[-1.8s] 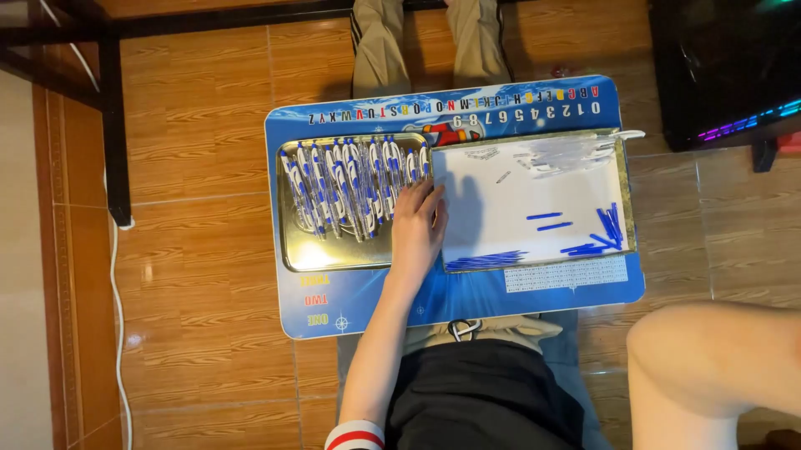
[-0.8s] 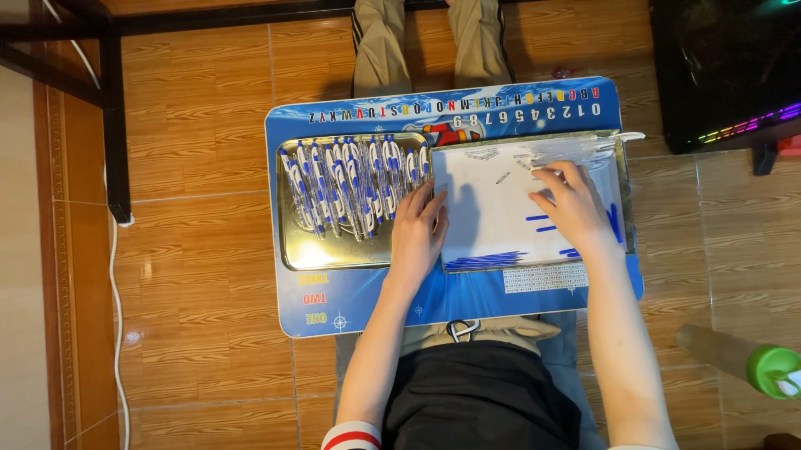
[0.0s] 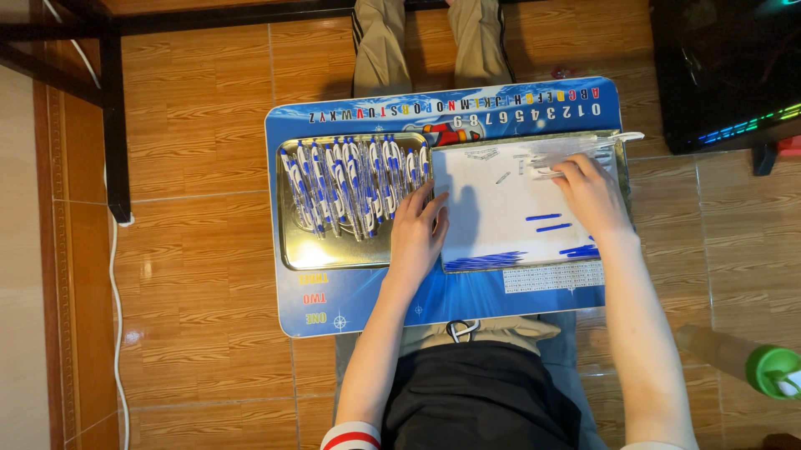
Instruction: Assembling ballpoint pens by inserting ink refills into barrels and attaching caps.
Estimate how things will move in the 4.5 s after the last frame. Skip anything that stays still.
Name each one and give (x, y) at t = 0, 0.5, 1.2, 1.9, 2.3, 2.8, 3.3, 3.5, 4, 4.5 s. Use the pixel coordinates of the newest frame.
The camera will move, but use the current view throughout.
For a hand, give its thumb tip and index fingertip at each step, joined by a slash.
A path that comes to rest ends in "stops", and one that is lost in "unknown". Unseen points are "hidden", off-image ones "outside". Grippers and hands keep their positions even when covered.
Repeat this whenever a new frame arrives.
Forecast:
clear pen barrel with white clip: hidden (565, 170) (480, 194) (454, 197) (434, 207) (403, 229) (455, 228) (454, 228) (442, 224) (434, 221)
small metal spring: (503, 177) (503, 177) hidden hidden hidden (492, 187) (478, 212) (479, 210) hidden hidden
left hand: (442, 209)/(445, 196) (444, 210)/(447, 197) (461, 222)/(461, 211) (444, 218)/(446, 209) (430, 216)/(425, 208) (412, 222)/(401, 217) (457, 226)/(467, 215) (456, 226)/(466, 217) (450, 226)/(454, 212) (444, 223)/(447, 209)
right hand: (554, 180)/(558, 172) (553, 179)/(556, 175) (482, 196)/(483, 183) (503, 204)/(496, 183) (498, 203)/(494, 196) (493, 191)/(492, 183) (481, 215)/(483, 205) (486, 209)/(487, 201) (473, 227)/(469, 216) (470, 259)/(473, 256)

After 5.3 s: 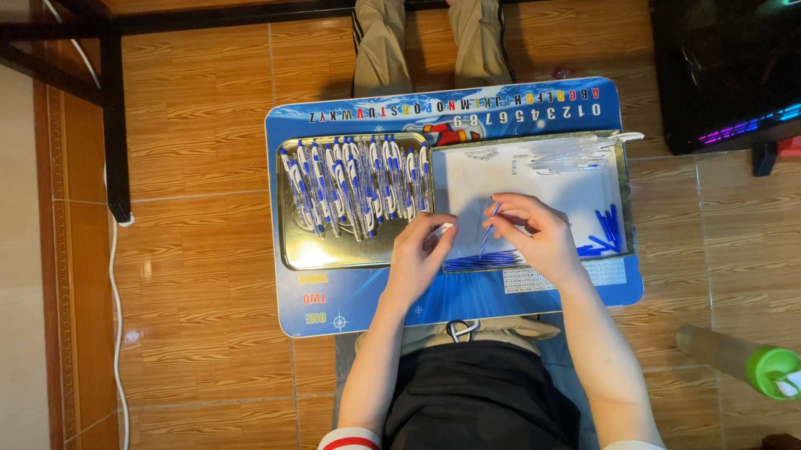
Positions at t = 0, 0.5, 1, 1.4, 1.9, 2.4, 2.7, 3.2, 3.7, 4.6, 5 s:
clear pen barrel with white clip: (436, 234) (440, 238) (441, 235) (439, 234) (448, 238) (448, 239) (435, 234) (438, 233) (440, 235) (461, 254) (460, 254)
thin blue ink refill: (489, 229) (498, 214) (493, 215) (493, 214) (482, 224) hidden hidden hidden hidden hidden hidden
blue pen plunger cap: hidden hidden hidden hidden hidden hidden hidden hidden (597, 242) (500, 240) (496, 242)
left hand: (453, 231)/(457, 221) (464, 233)/(466, 231) (462, 231)/(465, 225) (461, 231)/(462, 223) (469, 237)/(471, 224) (468, 237)/(469, 224) (454, 229)/(455, 219) (454, 232)/(457, 218) (458, 235)/(458, 222) (485, 249)/(490, 237) (484, 250)/(488, 240)
right hand: (493, 222)/(494, 199) (527, 199)/(537, 192) (518, 207)/(529, 199) (522, 204)/(535, 197) (496, 221)/(496, 208) (486, 238)/(487, 232) (541, 239)/(543, 226) (582, 240)/(579, 241) (587, 243)/(585, 239) (514, 239)/(516, 231) (504, 239)/(506, 235)

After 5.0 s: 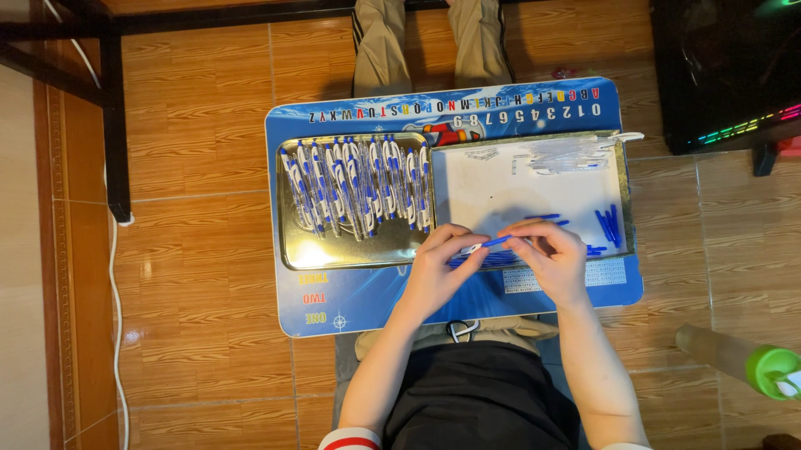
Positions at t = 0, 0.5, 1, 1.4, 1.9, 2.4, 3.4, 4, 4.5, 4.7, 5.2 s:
clear pen barrel with white clip: (461, 254) (462, 254) (462, 252) (453, 243) (451, 240) (409, 227) hidden hidden hidden hidden hidden
clear pen barrel with white clip: hidden hidden hidden hidden hidden hidden hidden hidden hidden (564, 174) (545, 186)
blue pen plunger cap: (497, 241) (502, 239) (492, 241) (473, 232) (448, 222) (424, 211) hidden hidden hidden hidden hidden
left hand: (485, 250)/(489, 240) (487, 252)/(490, 239) (486, 250)/(489, 240) (475, 243)/(471, 230) (476, 240)/(469, 225) (429, 220)/(424, 209) (383, 217)/(388, 202) (391, 213)/(391, 195) (422, 219)/(427, 201) (442, 224)/(447, 206) (440, 219)/(447, 201)
right hand: (504, 239)/(507, 235) (508, 237)/(511, 228) (497, 243)/(496, 231) (488, 246)/(470, 230) (483, 254)/(469, 226) (486, 234)/(479, 204) (498, 208)/(498, 186) (539, 179)/(539, 164) (547, 180)/(552, 176) (546, 181)/(547, 178) (526, 190)/(527, 184)

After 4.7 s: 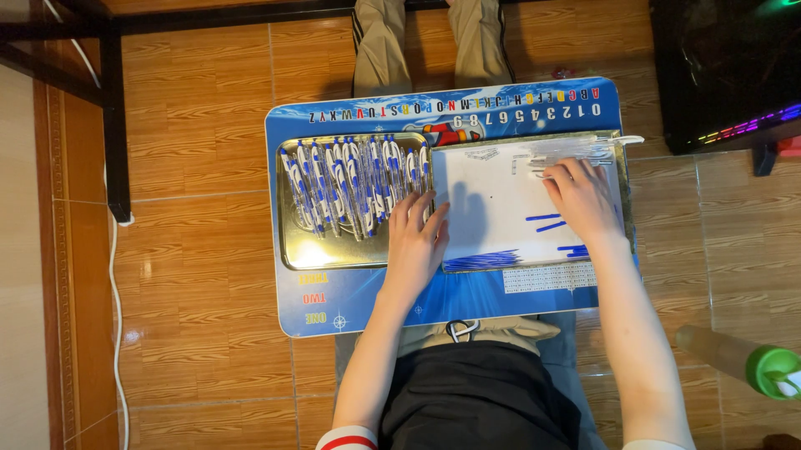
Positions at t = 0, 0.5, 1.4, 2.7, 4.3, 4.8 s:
clear pen barrel with white clip: (563, 174) (544, 186) (452, 210) (438, 216) (427, 226) (442, 242)
left hand: (441, 224)/(447, 206) (440, 219)/(446, 201) (452, 220)/(456, 206) (456, 211)/(458, 204) (447, 220)/(451, 210) (467, 232)/(475, 223)
right hand: (545, 181)/(547, 178) (526, 189)/(526, 184) (451, 178)/(448, 165) (466, 210)/(465, 199) unknown

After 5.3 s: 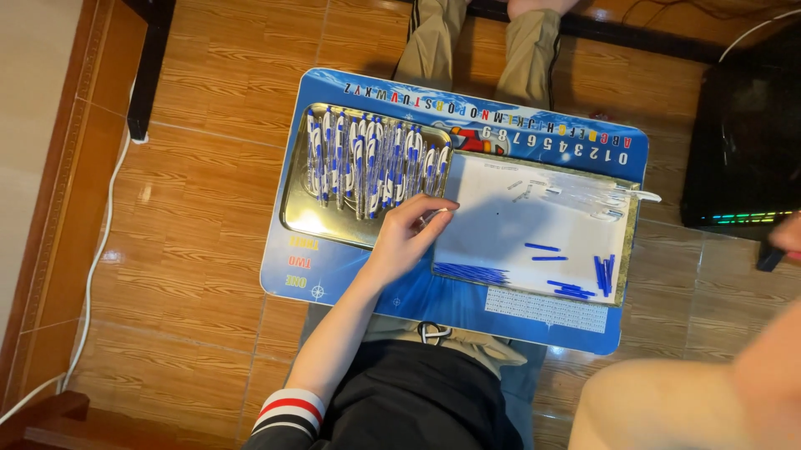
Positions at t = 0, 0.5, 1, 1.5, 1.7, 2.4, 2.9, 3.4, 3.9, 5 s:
clear pen barrel with white clip: (428, 219) (427, 223) (426, 223) (427, 226) (428, 228) (425, 228) (427, 234) (433, 243) (435, 241) (436, 236)
thin blue ink refill: hidden hidden hidden hidden hidden hidden hidden (480, 242) (495, 232) hidden
left hand: (448, 216)/(456, 210) (449, 223)/(450, 214) (447, 223)/(450, 214) (449, 226)/(452, 217) (451, 228)/(454, 219) (446, 229)/(449, 221) (447, 231)/(451, 227) (455, 240)/(456, 238) (459, 238)/(462, 236) (456, 236)/(458, 229)
right hand: outside/(791, 226) (460, 241)/(467, 228) (458, 261)/(458, 260) (457, 263)/(456, 262) (456, 264)/(457, 262) (457, 268)/(457, 263) (459, 265)/(469, 262) (488, 249)/(484, 245) (488, 234)/(492, 230) (547, 252)/(565, 236)

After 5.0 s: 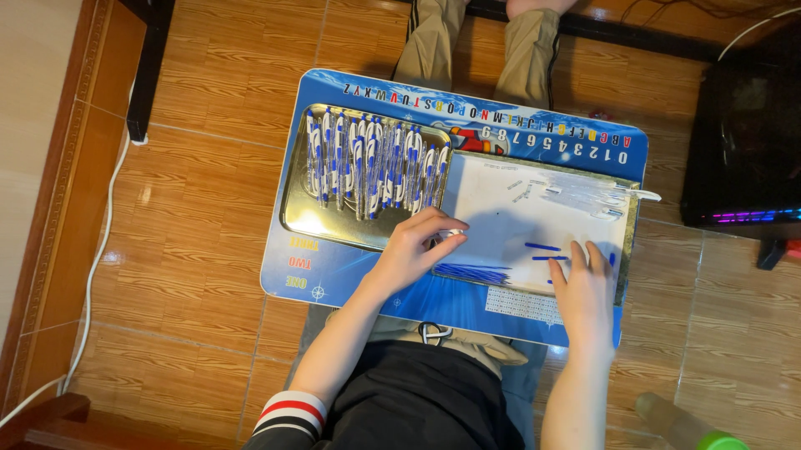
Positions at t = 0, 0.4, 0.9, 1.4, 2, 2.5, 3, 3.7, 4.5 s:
clear pen barrel with white clip: (443, 236) (444, 237) (444, 237) (440, 237) (455, 255) (452, 254) (452, 254) (450, 247) (413, 211)
blue pen plunger cap: hidden hidden hidden (577, 260) (499, 245) (496, 246) (488, 247) hidden hidden
left hand: (463, 238)/(466, 230) (465, 239)/(467, 232) (465, 238)/(467, 232) (463, 237)/(466, 231) (477, 255)/(482, 248) (478, 253)/(481, 246) (477, 254)/(482, 246) (472, 248)/(477, 239) (426, 204)/(429, 188)
right hand: (552, 259)/(572, 244) (572, 279)/(572, 277) (564, 289)/(564, 288) (572, 269)/(577, 263) (504, 244)/(507, 227) (497, 244)/(502, 238) (494, 242)/(491, 238) (475, 258)/(473, 228) (500, 235)/(509, 206)

